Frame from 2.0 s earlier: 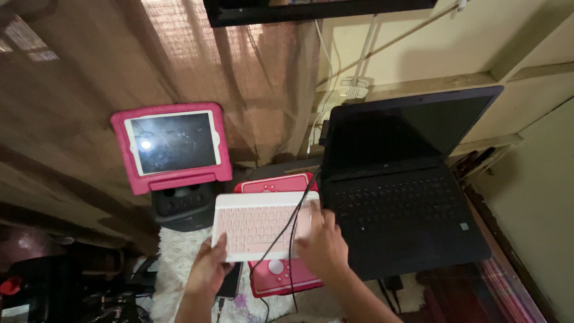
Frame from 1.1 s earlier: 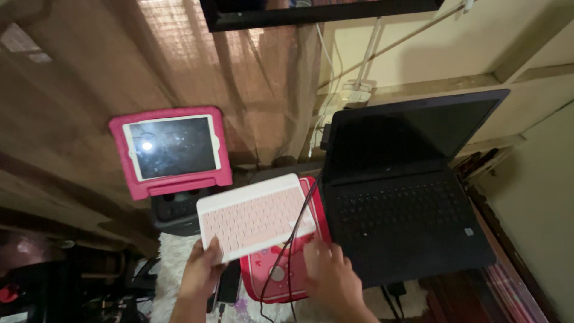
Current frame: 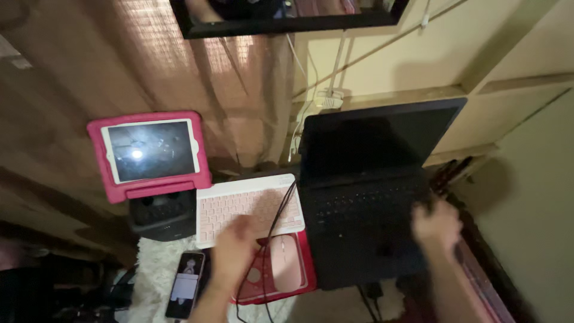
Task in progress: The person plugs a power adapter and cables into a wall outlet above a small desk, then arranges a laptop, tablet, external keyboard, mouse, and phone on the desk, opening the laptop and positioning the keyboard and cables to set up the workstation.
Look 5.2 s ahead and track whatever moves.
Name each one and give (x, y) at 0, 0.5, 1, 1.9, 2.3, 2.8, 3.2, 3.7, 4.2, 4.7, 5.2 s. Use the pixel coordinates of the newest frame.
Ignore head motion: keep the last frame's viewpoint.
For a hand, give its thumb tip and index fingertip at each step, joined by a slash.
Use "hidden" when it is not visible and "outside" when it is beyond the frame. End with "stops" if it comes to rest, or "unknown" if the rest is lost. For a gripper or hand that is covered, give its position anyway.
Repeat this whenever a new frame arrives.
black laptop: (370, 190) (371, 190) (370, 184) (375, 177) stops
black smartphone: (186, 285) (186, 285) (186, 285) (186, 285) (186, 285) (186, 281) (191, 275) (193, 273) (211, 273) (199, 268) (198, 274)
left hand: (247, 226)/(248, 221) (311, 229)/(294, 229) (321, 225)/(294, 218) (323, 225)/(298, 212) (251, 237)/(235, 224) (204, 277)/(178, 258) (209, 283)/(165, 267) (213, 277)/(170, 263) (229, 282)/(195, 267) (221, 271)/(172, 257) (200, 238)/(184, 221)
right hand: (416, 205)/(434, 197) (430, 196)/(433, 200) (425, 192)/(416, 194) (367, 210)/(374, 184) (317, 231)/(315, 208) (289, 225)/(295, 203) (296, 229)/(303, 208) (301, 239)/(308, 217) (307, 240)/(314, 218) (313, 238)/(319, 216) (360, 221)/(366, 200)

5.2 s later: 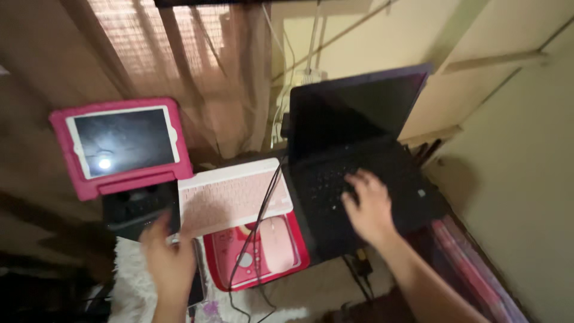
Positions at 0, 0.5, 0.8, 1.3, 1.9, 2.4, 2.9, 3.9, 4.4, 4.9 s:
black laptop: (359, 160) (352, 162) (350, 165) (365, 193) (355, 202) stops
black power adapter: (285, 126) (285, 126) (285, 126) (285, 126) (285, 126) (285, 126) (285, 126) (278, 135) (285, 134) (285, 134)
black power plug with cord: hidden hidden hidden (296, 112) (296, 112) (296, 112) (296, 112) (285, 117) (294, 115) (295, 117)
left hand: (186, 229)/(167, 213) (301, 99)/(297, 79) (304, 103)/(294, 98) (339, 166)/(335, 153) (336, 250)/(341, 233) (335, 252)/(331, 237) (301, 209)/(289, 189) (275, 135)/(272, 144) (266, 130)/(249, 139) (263, 132)/(259, 134)
right hand: (345, 197)/(349, 176) (391, 81)/(388, 60) (388, 85)/(382, 73) (424, 143)/(417, 133) (414, 229)/(403, 211) (314, 227)/(303, 198) (365, 151)/(370, 133) (280, 127)/(287, 136) (289, 128)/(292, 130) (292, 132)/(297, 137)

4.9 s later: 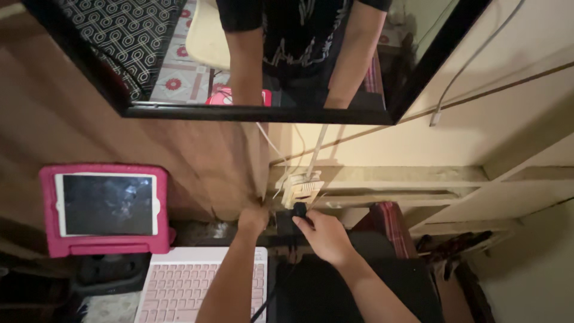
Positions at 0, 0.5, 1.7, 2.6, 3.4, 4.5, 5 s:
pink and white keyboard: (203, 287) (203, 287) (203, 287) (203, 287) (203, 287) (216, 285) (218, 278)
black power adapter: (287, 224) (287, 224) (297, 227) (294, 227) (294, 217) (295, 212) (295, 212)
left hand: (272, 199)/(269, 197) (273, 206)/(275, 201) (300, 236)/(279, 184) (306, 246)/(280, 197) (305, 235)/(277, 184) (172, 281)/(161, 272) (184, 265)/(170, 259)
right hand: (296, 220)/(304, 222) (297, 220)/(309, 226) (300, 215)/(312, 219) (303, 220)/(313, 223) (302, 208)/(309, 212) (231, 290)/(234, 244) (259, 310)/(237, 240)

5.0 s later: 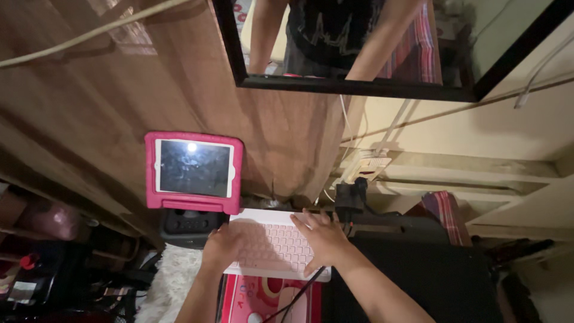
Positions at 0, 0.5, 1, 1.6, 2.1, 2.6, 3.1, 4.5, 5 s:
pink mouse: (292, 305) (292, 305) (292, 305) (311, 313) (306, 303) (306, 303) (306, 295) hidden hidden
black power adapter: (348, 197) (348, 197) (348, 197) (348, 197) (348, 197) (348, 197) (348, 197) (344, 196) (349, 217)
black charging cables: (299, 294) (299, 294) outside outside outside (346, 261) stops
left hand: (243, 233)/(229, 227) (238, 285)/(229, 273) (285, 297)/(275, 287) (311, 292)/(306, 288) outside outside (324, 304)/(328, 279) (348, 205)/(334, 196) (365, 226)/(354, 222)
right hand: (311, 279)/(292, 215) (288, 301)/(270, 277) (307, 308)/(297, 291) outside/(333, 308) outside (377, 298)/(385, 289) outside (348, 179)/(376, 164) (354, 170)/(384, 165)

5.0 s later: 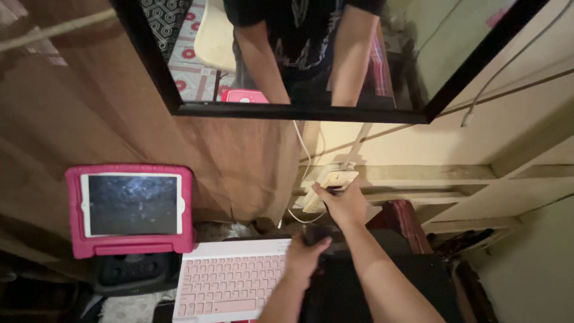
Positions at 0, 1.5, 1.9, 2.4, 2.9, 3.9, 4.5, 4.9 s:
black power adapter: (314, 235) (308, 209) (306, 208) (310, 215) (326, 227) stops
black power plug with cord: hidden hidden hidden (324, 205) (327, 206) (333, 206) stops
left hand: (330, 242)/(318, 238) (316, 208)/(311, 212) (317, 205)/(312, 209) (311, 225)/(290, 190) (330, 188)/(314, 183) (334, 188)/(319, 183) stops
right hand: (315, 187)/(343, 178) (309, 182)/(338, 174) (308, 188)/(340, 177) (317, 211)/(329, 218) (321, 215)/(329, 209) (329, 217)/(337, 215) (328, 213)/(333, 200) (333, 215)/(341, 210)

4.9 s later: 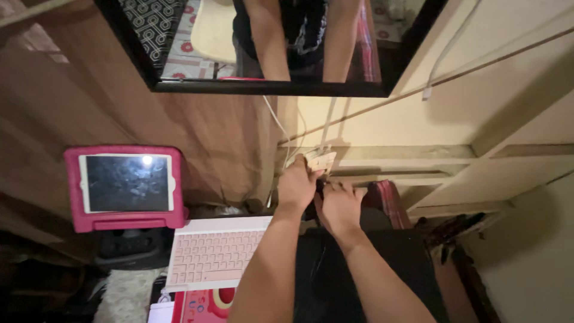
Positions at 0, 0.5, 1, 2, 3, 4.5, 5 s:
pink mouse: (272, 297) (272, 297) (272, 297) (272, 297) (272, 297) (270, 297) (261, 291)
black power plug with cord: (320, 187) (328, 193) (316, 187) (310, 180) (306, 185) stops
black charging cables: (317, 265) (317, 265) (317, 265) (317, 265) (277, 298) (213, 276) (213, 276)
left hand: (319, 170)/(304, 166) (314, 169)/(300, 165) (315, 165)/(299, 161) (314, 164)/(294, 153) outside outside outside/(280, 313)
right hand: (317, 195)/(326, 190) (328, 203)/(339, 204) (315, 196)/(325, 200) (304, 188)/(317, 189) (287, 278)/(284, 267) outside/(318, 305) outside/(314, 306)

